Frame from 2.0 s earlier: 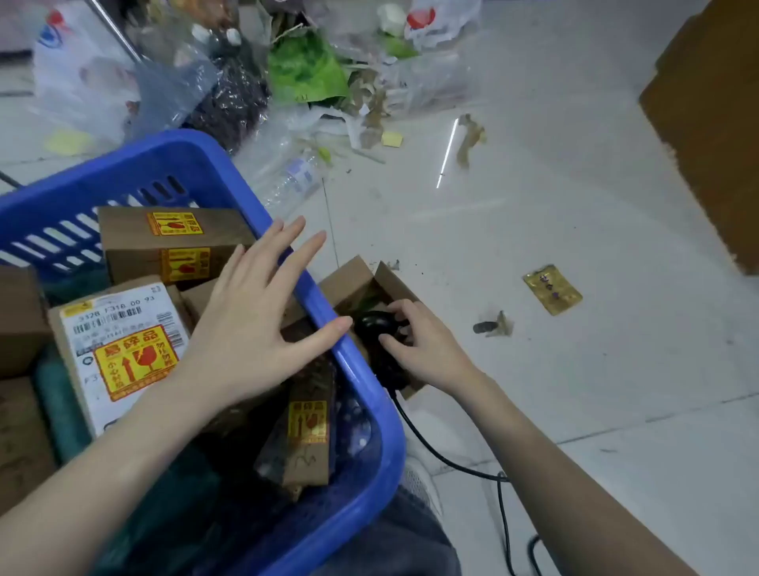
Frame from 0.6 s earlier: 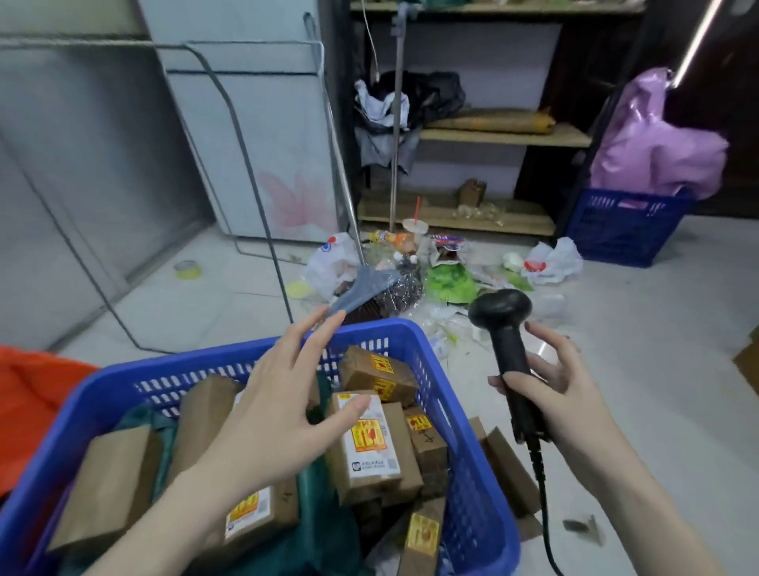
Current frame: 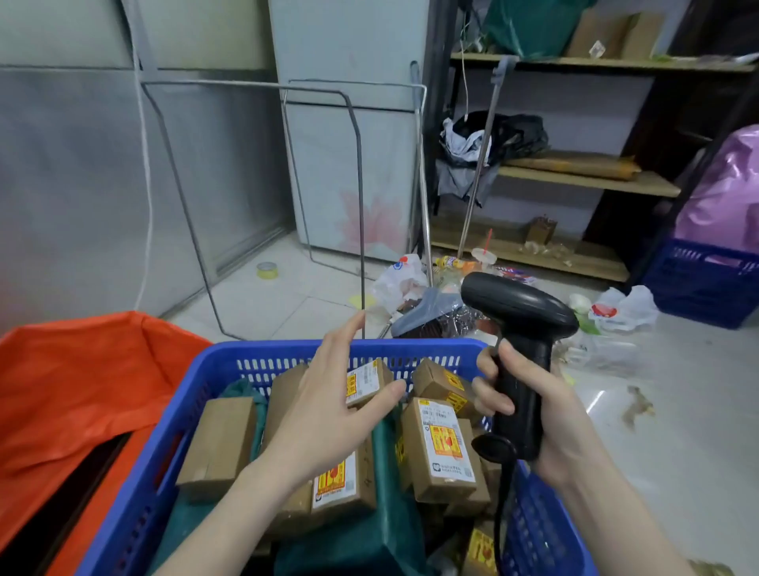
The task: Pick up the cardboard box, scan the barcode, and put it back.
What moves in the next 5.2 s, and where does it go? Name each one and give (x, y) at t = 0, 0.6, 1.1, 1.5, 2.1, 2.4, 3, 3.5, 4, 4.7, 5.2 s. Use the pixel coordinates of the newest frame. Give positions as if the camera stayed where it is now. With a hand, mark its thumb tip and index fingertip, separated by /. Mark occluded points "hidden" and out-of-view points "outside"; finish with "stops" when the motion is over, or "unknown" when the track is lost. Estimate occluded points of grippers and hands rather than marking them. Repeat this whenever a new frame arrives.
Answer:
black barcode scanner: (519, 356) (472, 406) (469, 386) (481, 345) (478, 325) (463, 340) (454, 359) (452, 362) (453, 363) (456, 363) (459, 358)
cardboard box with fragile label: (439, 449) (439, 449) (421, 416) (396, 359) (366, 336) (364, 337) (361, 350) stops
left hand: (408, 382)/(368, 303) (422, 410)/(399, 402) (427, 409)/(396, 380) (377, 346)/(389, 354) (344, 328)/(368, 339) (349, 327)/(365, 338) (350, 334)/(366, 353) (352, 337)/(365, 355) (353, 338)/(365, 355) (345, 335)/(358, 357) (345, 333)/(359, 355)
right hand: (489, 357)/(484, 360) (458, 385)/(442, 399) (458, 369)/(438, 376) (475, 328)/(438, 323) (468, 299)/(448, 318) (449, 310)/(425, 332) (438, 324)/(424, 352) (431, 329)/(428, 357) (431, 331)/(430, 359) (434, 329)/(433, 357) (438, 325)/(433, 351)

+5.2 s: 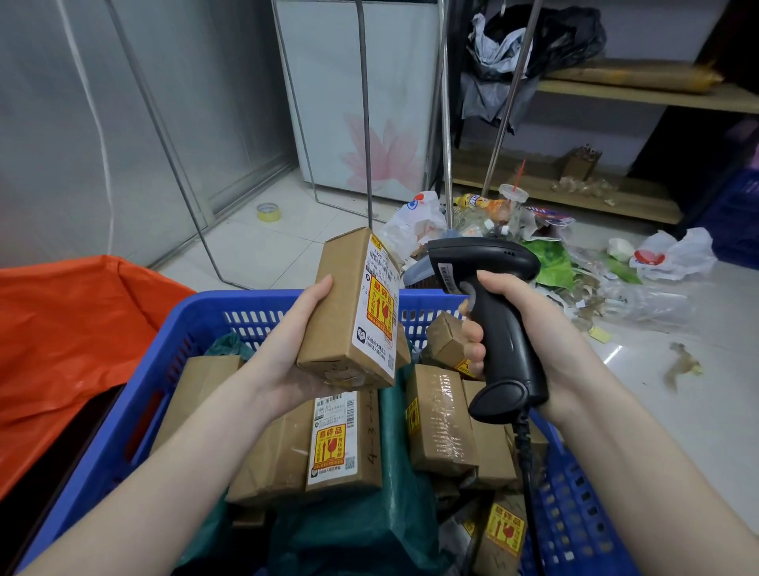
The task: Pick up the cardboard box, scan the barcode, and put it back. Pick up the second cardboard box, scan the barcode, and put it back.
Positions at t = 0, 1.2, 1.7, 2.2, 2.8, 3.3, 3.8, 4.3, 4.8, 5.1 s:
black barcode scanner: (498, 321) (473, 386) (478, 397) (463, 386) (381, 410) (410, 382) (462, 310) stops
cardboard box with fragile label: (351, 310) (432, 395) (442, 429) (431, 421) stops
cardboard box with fragile label: (343, 439) (343, 439) (343, 439) (343, 439) (337, 447) (343, 404) (360, 321) (352, 309) (340, 306) (344, 309)
left hand: (338, 284)/(359, 312) (404, 371)/(408, 371) (429, 405)/(424, 403) (384, 380)/(378, 380) (323, 420)/(322, 414) (334, 352)/(342, 368) (351, 308)/(339, 298) (331, 283)/(351, 295) (343, 285)/(332, 288) (348, 289)/(331, 284)
right hand: (469, 273)/(460, 310) (442, 372)/(446, 365) (446, 388)/(449, 383) (435, 380)/(439, 374) (353, 404)/(355, 403) (378, 373)/(378, 374) (431, 293)/(426, 300) (422, 294)/(417, 296) (434, 269)/(423, 300) (426, 275)/(423, 306)

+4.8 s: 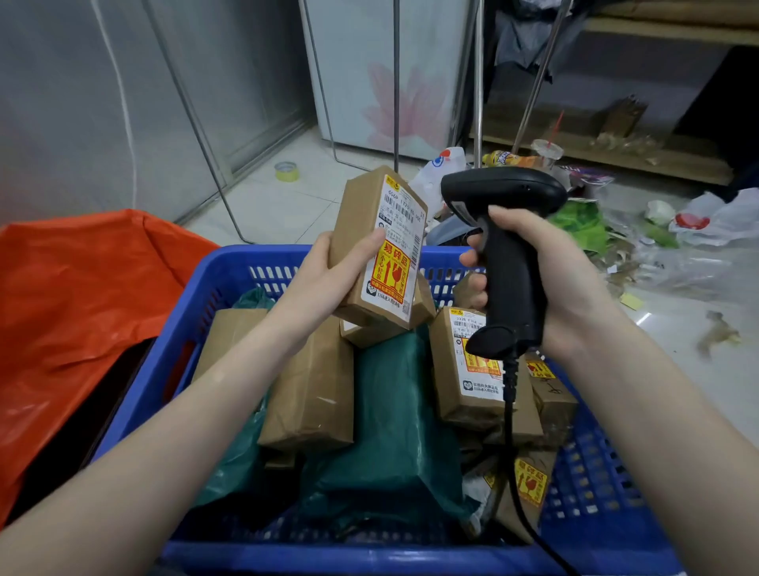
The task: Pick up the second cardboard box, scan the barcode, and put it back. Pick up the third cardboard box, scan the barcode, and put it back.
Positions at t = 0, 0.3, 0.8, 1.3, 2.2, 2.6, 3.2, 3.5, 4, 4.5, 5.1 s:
black barcode scanner: (508, 252) (508, 254) (514, 262) (513, 265) (495, 286) (467, 311) (437, 347) (440, 336) (447, 279) (435, 284) (457, 253)
cardboard box with fragile label: (378, 249) (382, 254) (383, 256) (381, 258) (381, 280) (403, 326) (385, 376) (372, 387) stops
cardboard box with fragile label: (397, 317) (397, 317) (397, 317) (397, 317) (397, 317) (397, 317) (397, 317) (397, 317) (384, 297) (381, 294) (387, 266)
left hand: (379, 230)/(365, 237) (384, 234)/(363, 232) (383, 234)/(362, 234) (382, 235)/(360, 238) (374, 250)/(369, 260) (380, 307)/(371, 305) (381, 336)/(377, 345) (374, 322)/(377, 336) (364, 287)/(367, 300) (355, 274)/(347, 292) (354, 239)/(353, 263)
right hand: (481, 210)/(467, 244) (473, 216)/(468, 250) (480, 217)/(472, 259) (476, 220)/(473, 263) (460, 255)/(459, 277) (440, 282)/(437, 299) (409, 328)/(407, 342) (410, 315)/(408, 326) (420, 257)/(420, 272) (411, 263)/(410, 280) (432, 229)/(431, 247)

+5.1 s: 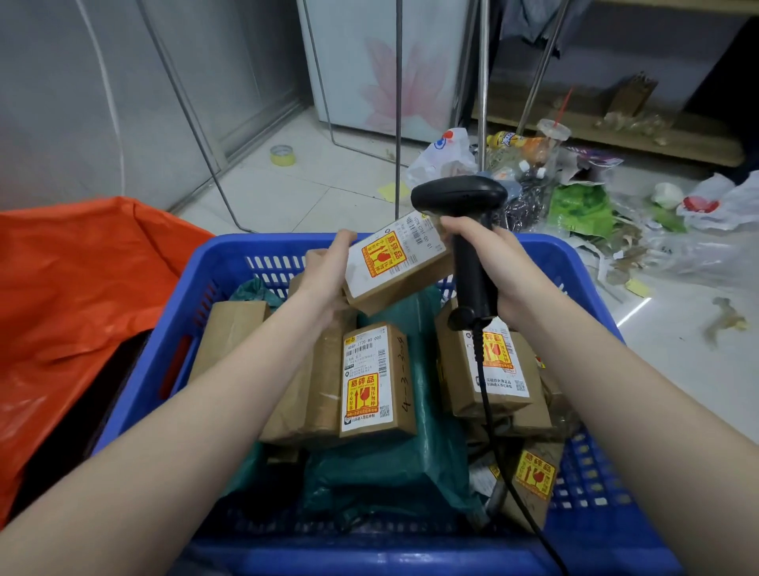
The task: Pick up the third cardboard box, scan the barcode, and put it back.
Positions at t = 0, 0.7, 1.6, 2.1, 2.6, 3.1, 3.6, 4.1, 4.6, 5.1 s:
black barcode scanner: (467, 243) (564, 206) (549, 220) (538, 243) (535, 247) (530, 252) (525, 254) (514, 241) (461, 250) (449, 269)
cardboard box with fragile label: (397, 261) (472, 268) (447, 268) (387, 224) (391, 231) (391, 233) (390, 232) (399, 255) (379, 254) (387, 282)
left hand: (357, 229)/(355, 254) (446, 278)/(431, 282) (444, 282)/(412, 253) (406, 240)/(352, 215) (410, 246)/(356, 219) (411, 247)/(358, 218) (410, 248)/(352, 222) (401, 259)/(356, 213) (363, 219)/(310, 219) (363, 242)/(356, 270)
right hand: (441, 218)/(440, 237) (544, 174)/(540, 182) (527, 184)/(512, 203) (511, 188)/(497, 232) (496, 196)/(490, 242) (489, 205)/(488, 247) (483, 211)/(477, 246) (490, 204)/(480, 229) (431, 223)/(429, 239) (426, 247)/(422, 259)

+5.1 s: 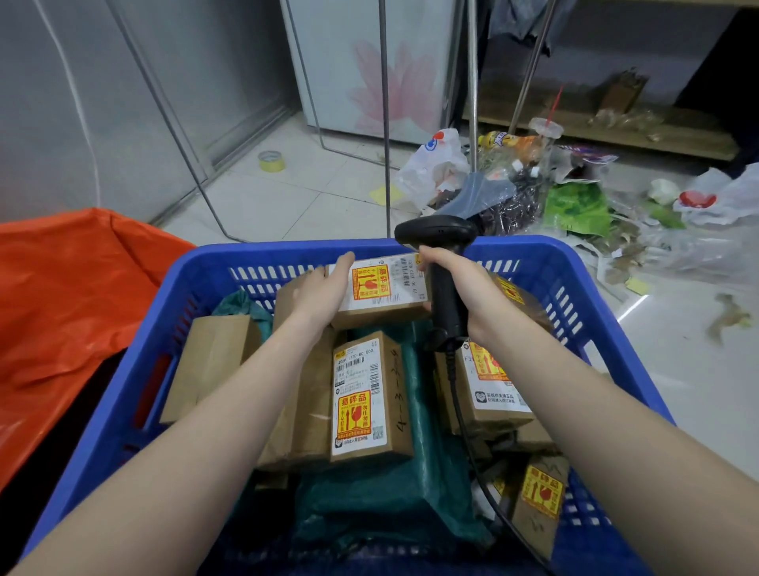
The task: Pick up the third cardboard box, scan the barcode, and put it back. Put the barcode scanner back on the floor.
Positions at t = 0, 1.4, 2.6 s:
black barcode scanner: (444, 276) (605, 221) (676, 457)
left hand: (351, 249)/(345, 278) (404, 199)/(361, 172) (681, 390)/(655, 353)
right hand: (418, 253)/(414, 265) (574, 196)/(589, 201) (671, 465)/(669, 441)

